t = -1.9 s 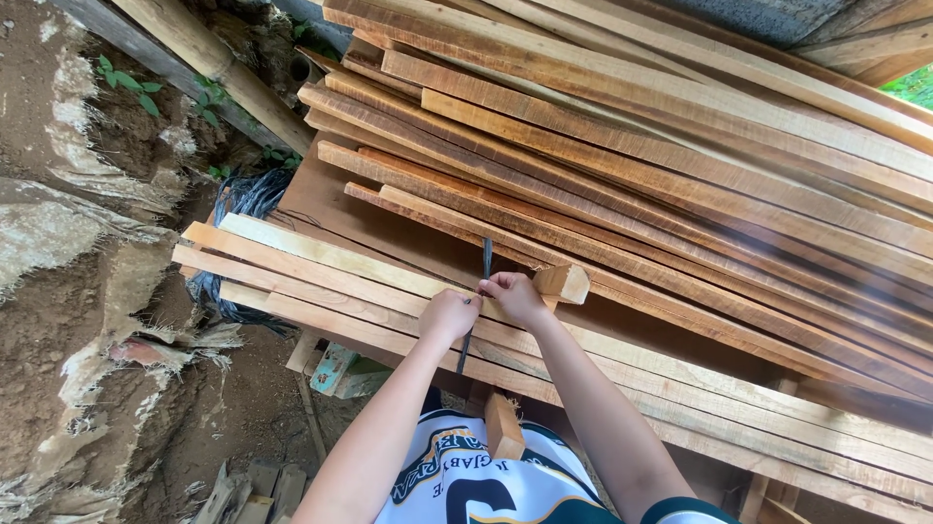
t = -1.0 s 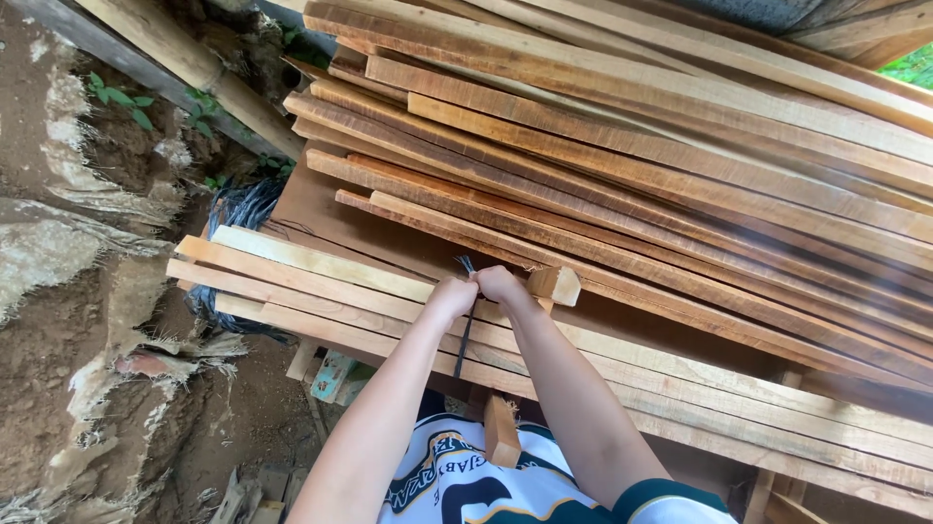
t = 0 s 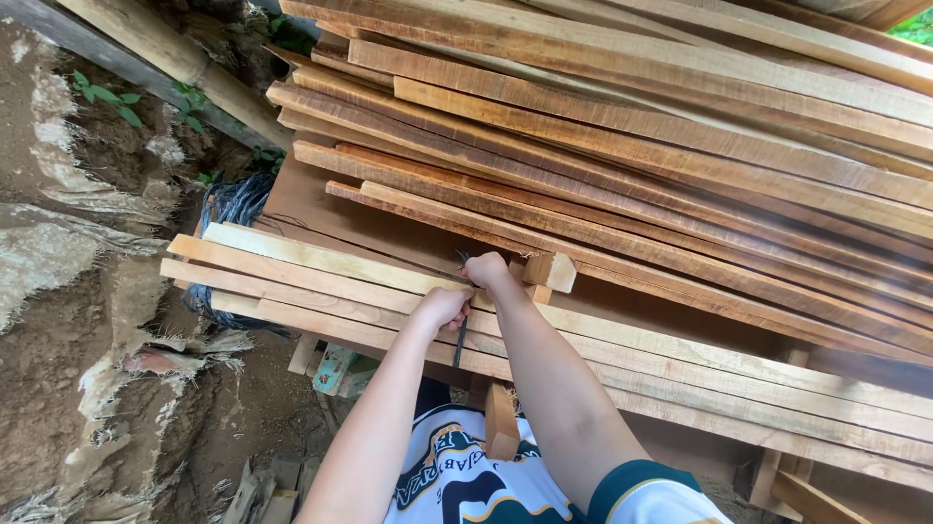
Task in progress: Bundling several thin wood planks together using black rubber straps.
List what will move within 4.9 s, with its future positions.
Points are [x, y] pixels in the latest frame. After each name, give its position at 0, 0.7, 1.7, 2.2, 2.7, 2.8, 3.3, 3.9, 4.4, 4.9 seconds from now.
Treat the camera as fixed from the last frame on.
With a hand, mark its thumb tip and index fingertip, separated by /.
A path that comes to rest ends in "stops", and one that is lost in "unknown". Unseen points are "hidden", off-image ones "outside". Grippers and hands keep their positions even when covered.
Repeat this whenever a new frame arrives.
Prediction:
black rubber strap: [465, 317] [465, 293] [469, 300] [470, 299] [467, 301] [471, 300] [471, 289] stops
left hand: [469, 292]/[470, 313] [459, 299]/[466, 315] [466, 304]/[464, 321] [432, 347]/[444, 367] [441, 351]/[442, 381] [419, 327]/[425, 345] [460, 221]/[465, 238] [467, 279]/[465, 267] [476, 280]/[473, 280] [460, 272]/[466, 279]
right hand: [471, 268]/[468, 273] [470, 271]/[474, 278] [470, 288]/[470, 287] [469, 265]/[466, 276] [469, 263]/[462, 274] [472, 260]/[466, 268] [469, 272]/[469, 285] [469, 264]/[469, 287] [476, 252]/[469, 265] [479, 254]/[472, 259]

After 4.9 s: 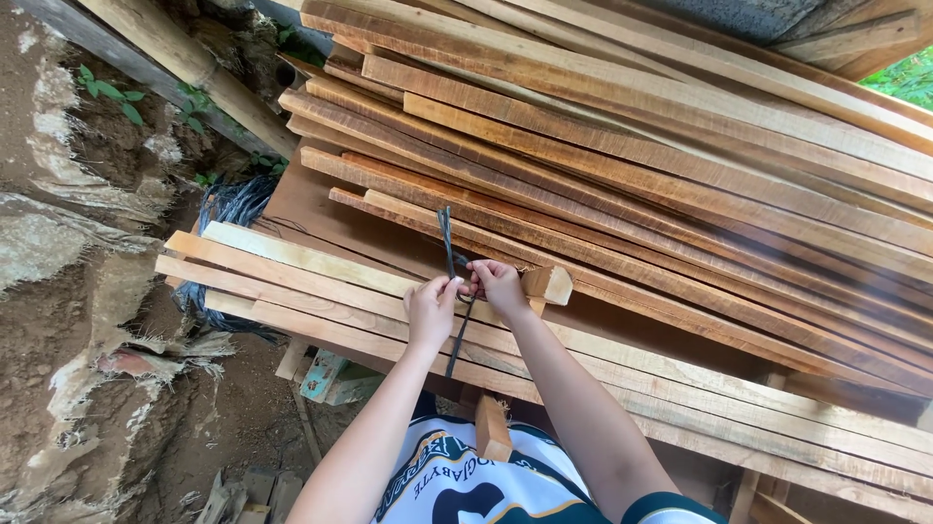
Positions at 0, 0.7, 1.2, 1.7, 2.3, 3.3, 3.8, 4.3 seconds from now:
left hand: [457, 280]/[462, 287] [469, 275]/[468, 276] [458, 275]/[466, 277] [461, 278]/[470, 278] [473, 324]/[464, 342] [448, 265]/[454, 287] [455, 290]/[459, 311] [460, 308]/[455, 333]
right hand: [476, 263]/[469, 268] [476, 280]/[471, 269] [481, 309]/[477, 296] [470, 276]/[466, 290] [460, 274]/[456, 280] [459, 278]/[466, 292] [465, 268]/[466, 277] [469, 267]/[464, 275]

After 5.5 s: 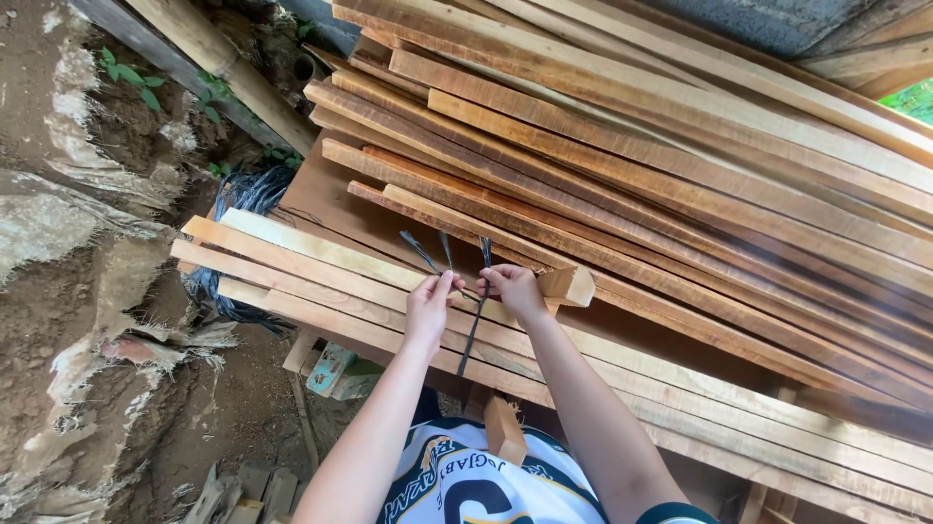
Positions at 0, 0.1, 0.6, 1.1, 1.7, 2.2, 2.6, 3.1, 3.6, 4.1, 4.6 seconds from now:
left hand: [450, 272]/[459, 279] [459, 263]/[467, 267] [488, 238]/[489, 248] [471, 283]/[472, 283] [478, 283]/[478, 286] [474, 279]/[474, 284] [475, 281]/[475, 282] [476, 282]/[477, 285] [465, 275]/[467, 275] [486, 262]/[479, 257] [486, 287]/[481, 286]
right hand: [486, 271]/[482, 273] [483, 274]/[487, 271] [477, 277]/[477, 287] [477, 273]/[480, 277] [480, 272]/[484, 279] [484, 279]/[475, 274] [489, 289]/[488, 295] [488, 293]/[491, 292] [495, 319]/[504, 323] [481, 271]/[478, 280] [488, 246]/[477, 256]

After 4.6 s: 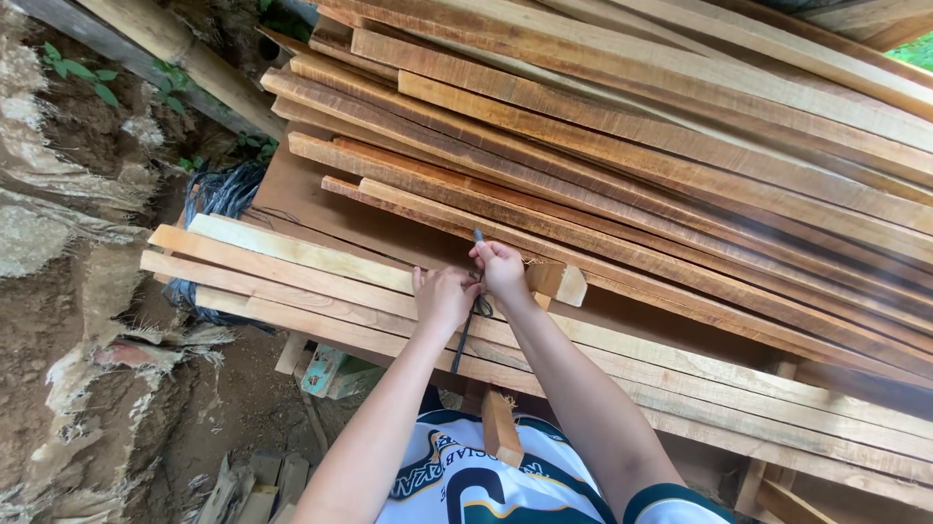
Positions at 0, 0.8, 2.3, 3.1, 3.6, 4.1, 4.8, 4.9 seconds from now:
black rubber strap: [477, 298] [453, 309] stops
left hand: [480, 288]/[475, 286] [463, 385]/[461, 301] [257, 314]/[250, 295] [202, 278]/[202, 279] [195, 276]/[194, 269] [195, 276]/[184, 266] [217, 297]/[215, 294] [221, 298]/[219, 294]
right hand: [480, 244]/[469, 255] [463, 354]/[501, 288] [272, 336]/[282, 278] [234, 323]/[238, 279] [231, 321]/[234, 281] [230, 321]/[232, 281] [204, 299]/[220, 297] [207, 292]/[213, 305]

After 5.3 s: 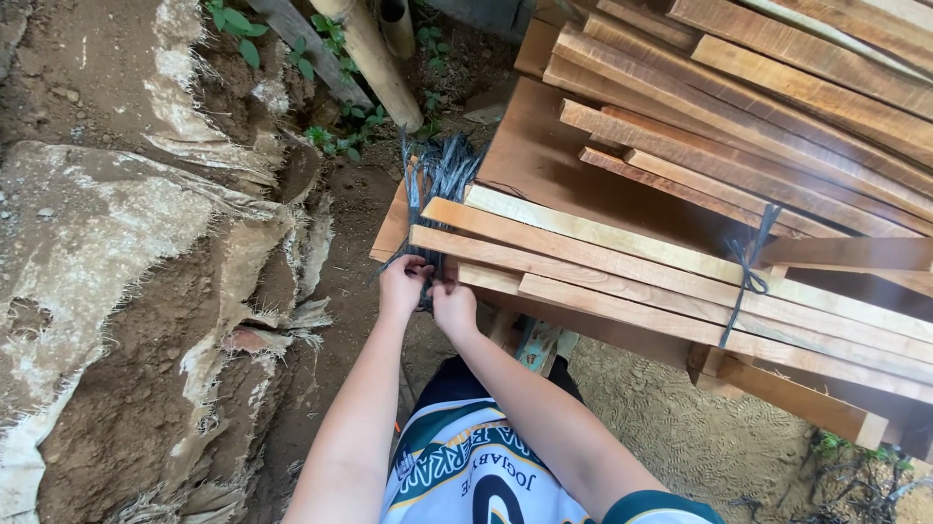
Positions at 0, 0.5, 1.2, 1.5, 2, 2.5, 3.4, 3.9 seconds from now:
black rubber strap: [434, 274] [384, 281] [605, 262] [685, 290] [847, 354] outside outside [917, 394]
left hand: [432, 272]/[425, 266] [429, 274]/[422, 271] [430, 281]/[408, 273] [502, 302]/[488, 292] [786, 347]/[780, 341] [912, 376]/[908, 357] [849, 409]/[892, 350] outside/[881, 342]
right hand: [432, 285]/[426, 297] [396, 322]/[379, 319] [596, 261]/[591, 262] [677, 294]/[673, 283] [847, 362]/[832, 353] outside outside [920, 410]/[890, 434]

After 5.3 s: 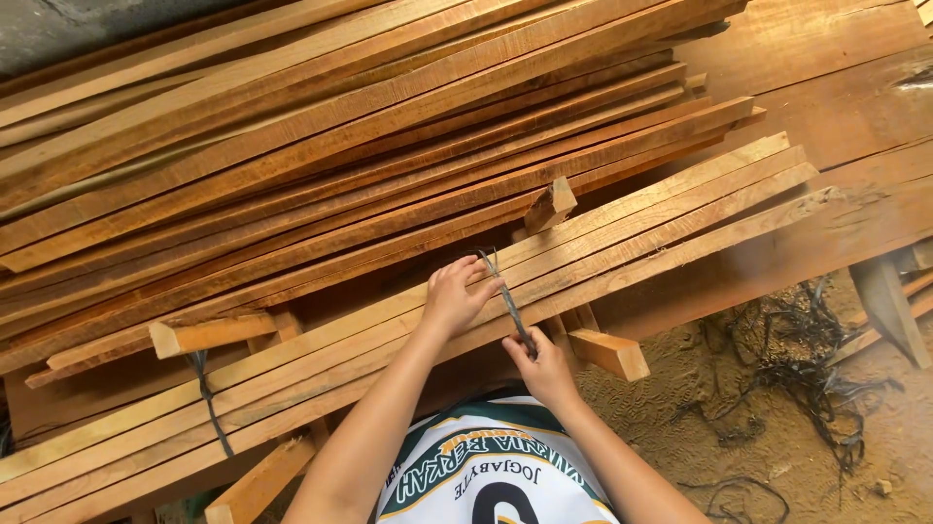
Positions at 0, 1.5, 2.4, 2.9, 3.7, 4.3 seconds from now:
black rubber strap: [513, 313] [440, 394] [497, 342] [483, 254] [471, 258] [504, 304]
left hand: [503, 282]/[486, 270] [463, 423]/[435, 451] [496, 270]/[475, 287] [490, 252]/[495, 266] [463, 224]/[475, 235] [491, 279]/[489, 293]
right hand: [507, 345]/[510, 344] [528, 399]/[536, 413] [505, 361]/[506, 359] [507, 366]/[505, 376] [517, 371]/[519, 364] [495, 250]/[489, 266]

